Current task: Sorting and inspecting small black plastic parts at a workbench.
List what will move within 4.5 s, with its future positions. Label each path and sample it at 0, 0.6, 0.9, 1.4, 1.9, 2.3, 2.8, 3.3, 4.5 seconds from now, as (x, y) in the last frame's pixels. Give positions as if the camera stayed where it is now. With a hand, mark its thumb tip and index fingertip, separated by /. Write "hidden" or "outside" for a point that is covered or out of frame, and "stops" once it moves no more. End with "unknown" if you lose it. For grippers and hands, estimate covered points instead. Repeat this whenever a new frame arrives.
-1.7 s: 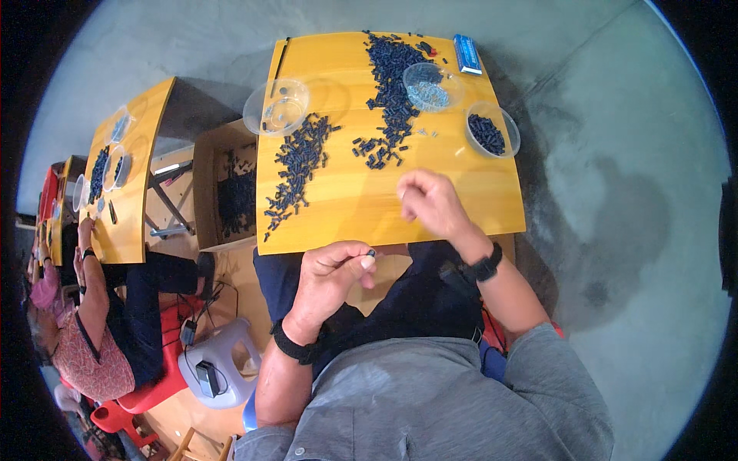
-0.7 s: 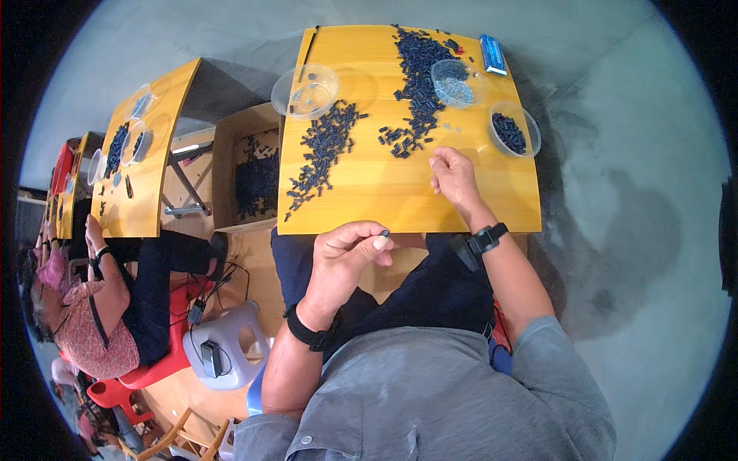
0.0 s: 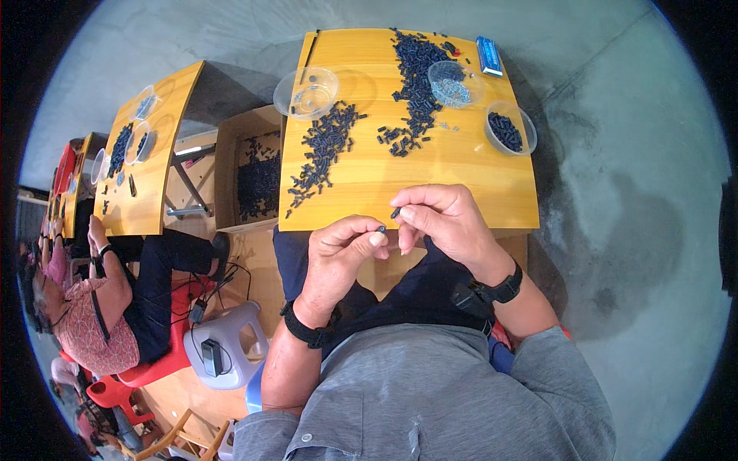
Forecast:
small black plastic insert: (395, 212) (388, 235) (387, 235) (386, 235) (385, 234) (384, 227) (390, 220) stops
left hand: (378, 237)/(382, 230) (381, 244)/(385, 238) (382, 244)/(386, 238) (382, 243)/(385, 237) (382, 241)/(388, 235) (382, 233)/(392, 232) (384, 228)/(395, 226) (383, 226)/(391, 219) (390, 229)/(393, 218)
right hand: (406, 209)/(395, 210) (401, 226)/(390, 229) (399, 227)/(390, 232) (399, 224)/(392, 235) (395, 230)/(391, 236) (394, 225)/(385, 227) (397, 214)/(387, 220) (398, 208)/(388, 215) (403, 205)/(390, 213)

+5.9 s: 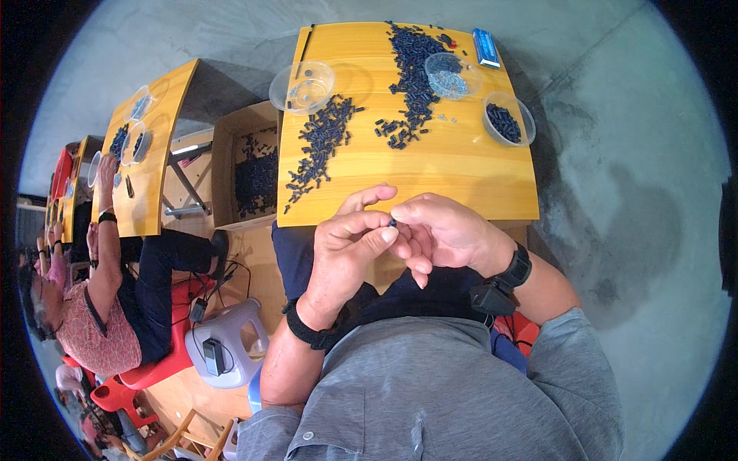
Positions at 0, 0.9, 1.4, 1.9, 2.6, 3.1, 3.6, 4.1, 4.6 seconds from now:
small black plastic housing: (392, 224) (398, 231) (401, 239) (394, 232) (386, 224) (388, 228) hidden hidden hidden
small black plastic insert: (393, 222) (399, 228) (402, 238) (394, 231) (386, 223) (388, 226) hidden hidden hidden
left hand: (392, 232)/(395, 222) (397, 243)/(402, 235) (401, 248)/(412, 229) (400, 245)/(409, 232) (387, 233)/(391, 228) (385, 238)/(391, 227) (385, 247)/(392, 221) (365, 210)/(368, 206) (354, 199)/(356, 198)
right hand: (399, 202)/(394, 236) (403, 199)/(403, 251) (396, 218)/(406, 262) (393, 220)/(409, 262) (398, 199)/(392, 246) (401, 202)/(392, 251) (413, 196)/(412, 228) (498, 114)/(505, 123) (405, 147)/(404, 142)

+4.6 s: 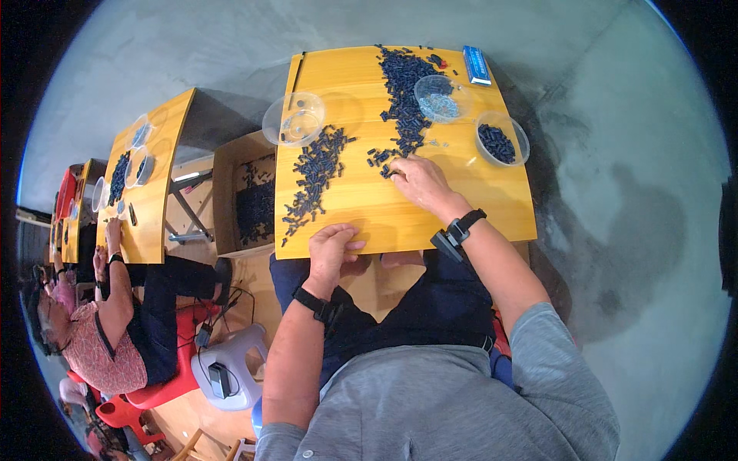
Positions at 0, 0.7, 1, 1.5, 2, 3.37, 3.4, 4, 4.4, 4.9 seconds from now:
small black plastic housing: hidden hidden (393, 170) (409, 167) (394, 200) hidden hidden hidden (381, 235) (385, 249)
tiny pale blue piece: hidden hidden hidden hidden hidden (433, 142) (433, 142) (430, 165) (428, 184) (389, 246)
left hand: (349, 230)/(352, 228) (349, 230)/(352, 227) (348, 230)/(350, 227) (348, 229)/(351, 228) (356, 237)/(358, 228) (366, 244)/(369, 243) (366, 244)/(369, 243) (367, 244)/(371, 242) (378, 239)/(381, 236) (381, 255)/(385, 247)
right hand: (397, 175)/(396, 171) (395, 173)/(399, 172) (396, 173)/(401, 171) (408, 171)/(405, 168) (406, 195)/(395, 195) (438, 147)/(438, 145) (438, 146)/(438, 145) (445, 152)/(446, 153) (430, 183)/(425, 185) (403, 241)/(393, 244)

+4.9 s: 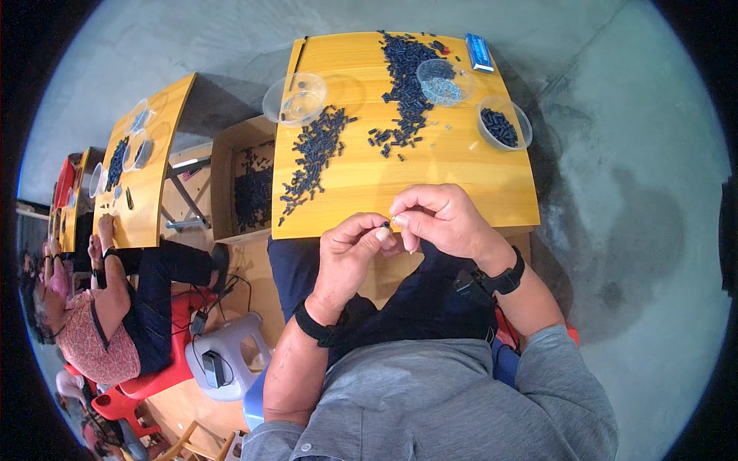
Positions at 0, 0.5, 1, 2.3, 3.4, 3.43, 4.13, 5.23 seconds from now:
small black plastic insert: (401, 157) (401, 157) (401, 157) (401, 157) (394, 181) (393, 184) (380, 221) hidden
right hand: (405, 215)/(395, 218) (398, 226)/(395, 233) (396, 222)/(390, 228) (397, 234)/(391, 230) (402, 177)/(401, 180) (401, 182)/(399, 184) (387, 212)/(381, 214) (388, 220)/(384, 221)

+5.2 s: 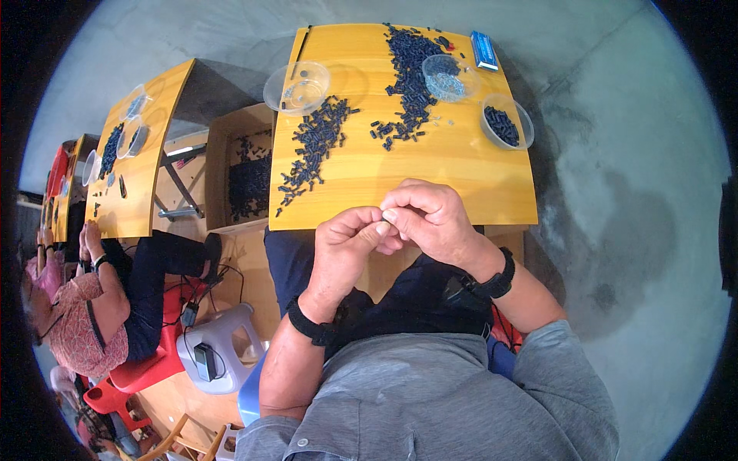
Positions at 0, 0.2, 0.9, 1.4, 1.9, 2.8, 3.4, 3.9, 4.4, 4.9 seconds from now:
small black plastic housing: (384, 219) (384, 222) (384, 218) (384, 218) (384, 211) (394, 230) hidden hidden hidden hidden
small black plastic insert: hidden hidden (386, 216) (386, 215) (385, 208) (397, 229) hidden hidden hidden hidden
left hand: (384, 223)/(393, 219) (385, 227)/(393, 222) (382, 222)/(391, 225) (381, 223)/(390, 223) (380, 219)/(389, 218) (392, 239)/(398, 232) (389, 242)/(401, 230) (381, 227)/(383, 211) (360, 215)/(360, 210) (349, 206)/(348, 202)
right hand: (392, 213)/(388, 214) (393, 215)/(389, 215) (391, 209)/(383, 213) (391, 209)/(385, 216) (392, 197)/(389, 211) (394, 200)/(405, 256) (382, 213)/(397, 253) (429, 174)/(438, 199) (468, 123)/(472, 125) (386, 151)/(394, 150)

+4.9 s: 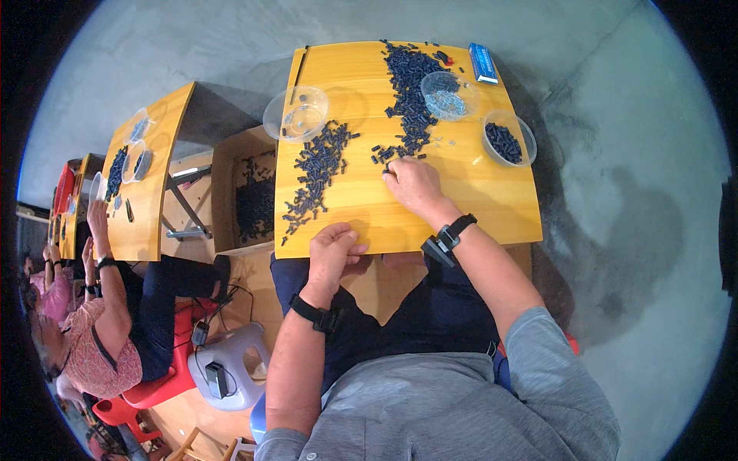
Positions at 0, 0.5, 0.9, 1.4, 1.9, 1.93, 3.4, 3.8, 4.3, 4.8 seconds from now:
small black plastic housing: (386, 171) (388, 185) (386, 222) (382, 226) (378, 230) (377, 230) (382, 239) (381, 234) (378, 234) (386, 241)
tiny pale blue piece: hidden hidden hidden hidden hidden hidden (430, 145) (423, 161) (411, 190) (392, 236)
left hand: (354, 233)/(352, 228) (367, 229)/(364, 219) (380, 226)/(385, 218) (373, 235)/(381, 241) (368, 234)/(378, 231) (368, 234)/(377, 230) (373, 243)/(381, 241) (374, 239)/(383, 236) (371, 238)/(380, 237) (380, 245)/(388, 240)
right hand: (388, 176)/(396, 174) (393, 191)/(393, 196) (392, 226)/(391, 230) (388, 240)/(387, 242) (418, 182)/(415, 181) (424, 175)/(421, 174) (435, 149)/(439, 148) (438, 144)/(442, 146) (444, 158)/(442, 160) (401, 233)/(400, 237)

